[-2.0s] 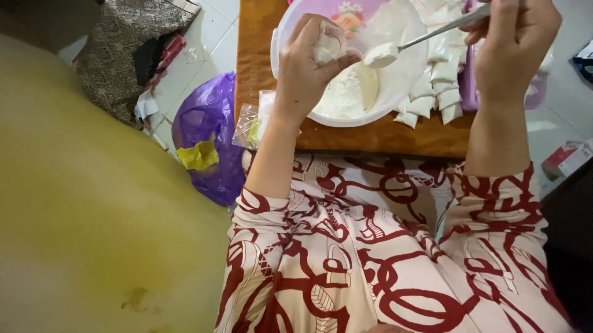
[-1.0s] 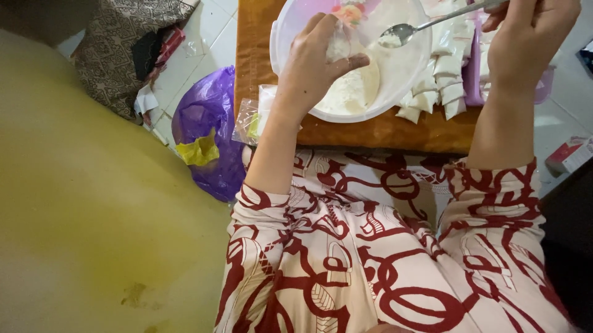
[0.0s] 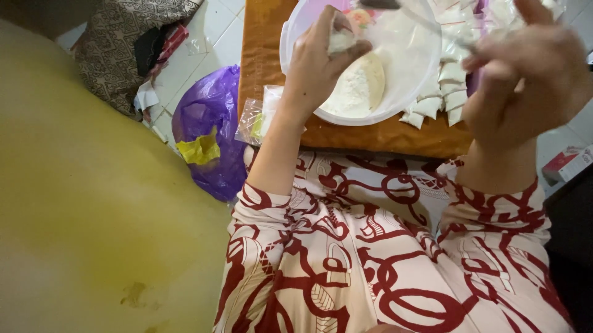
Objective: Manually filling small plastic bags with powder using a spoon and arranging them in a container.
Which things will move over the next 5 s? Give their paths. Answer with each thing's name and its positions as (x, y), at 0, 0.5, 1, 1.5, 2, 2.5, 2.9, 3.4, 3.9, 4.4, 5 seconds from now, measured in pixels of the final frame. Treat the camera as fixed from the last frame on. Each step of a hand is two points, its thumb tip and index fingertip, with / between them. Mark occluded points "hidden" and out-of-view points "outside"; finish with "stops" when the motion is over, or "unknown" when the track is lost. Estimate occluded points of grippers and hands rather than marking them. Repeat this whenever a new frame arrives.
metal spoon: (428, 24) (367, 62) (378, 30) (439, 25) (443, 22) (421, 34) (394, 48) (363, 62) (344, 70) (431, 43) (446, 35)
small clear zip bag of powder: (341, 39) (328, 30) (327, 31) (333, 31) (338, 33) (347, 42) (343, 39) (330, 33) (329, 31) (330, 33) (339, 36)
left hand: (371, 45)/(349, 30) (354, 38)/(337, 21) (360, 47)/(333, 15) (365, 42)/(339, 15) (370, 44)/(346, 10) (378, 51)/(342, 49) (373, 44)/(352, 35) (356, 40)/outside (354, 40)/(335, 6) (358, 37)/outside (369, 43)/outside
right hand: (496, 67)/(478, 46) (357, 62)/(371, 72) outside/(386, 17) outside/(477, 29) outside/(497, 7) unknown

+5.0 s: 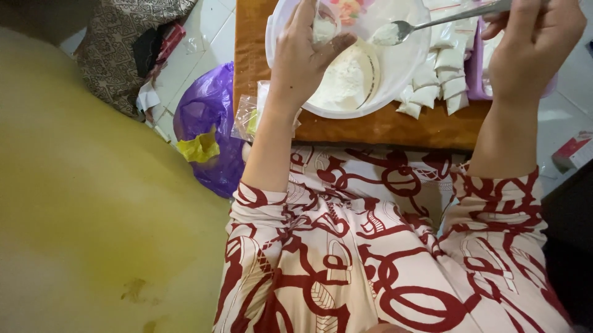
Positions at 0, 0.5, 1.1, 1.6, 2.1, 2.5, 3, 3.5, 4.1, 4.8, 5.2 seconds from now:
metal spoon: (437, 21) (440, 13) (366, 23) outside (390, 41) (374, 65) (363, 82) (360, 85) (357, 88) stops
small clear zip bag of powder: (323, 28) (329, 30) (329, 34) (326, 25) (327, 29) (328, 27) (325, 25) (326, 36) (343, 28) (338, 37) (337, 41)
left hand: (353, 33)/outside (359, 40)/(333, 7) (361, 41)/(331, 29) (352, 31)/(326, 25) (353, 36)/(324, 30) (354, 34)/(322, 31) (355, 32)/(323, 28) (343, 46)/(325, 31) (353, 45)/(339, 16) (326, 26)/(328, 35) (324, 29)/(327, 38)
right hand: outside/(509, 13) outside (425, 7)/(409, 17) outside (383, 57)/(374, 73) (381, 67)/(378, 76) (390, 51)/(373, 65) (337, 43)/(336, 32) (372, 17)/(367, 22) (354, 29)/(354, 33) (354, 31)/(357, 31)

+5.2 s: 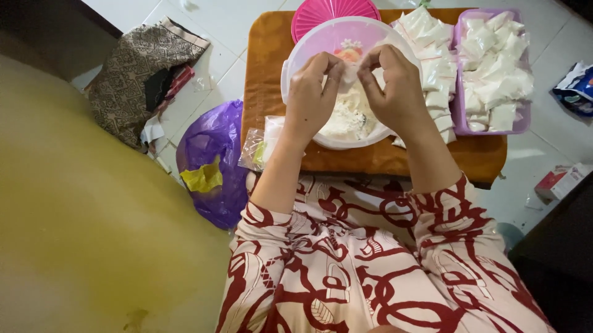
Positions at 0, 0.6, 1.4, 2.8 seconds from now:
left hand: (338, 66)/(340, 73) (345, 70)/(346, 72) (350, 78)/(346, 61) (340, 60)/(325, 62)
right hand: (363, 69)/(365, 68) (367, 72)/(364, 58) (364, 76)/(369, 63) (365, 55)/(368, 62)

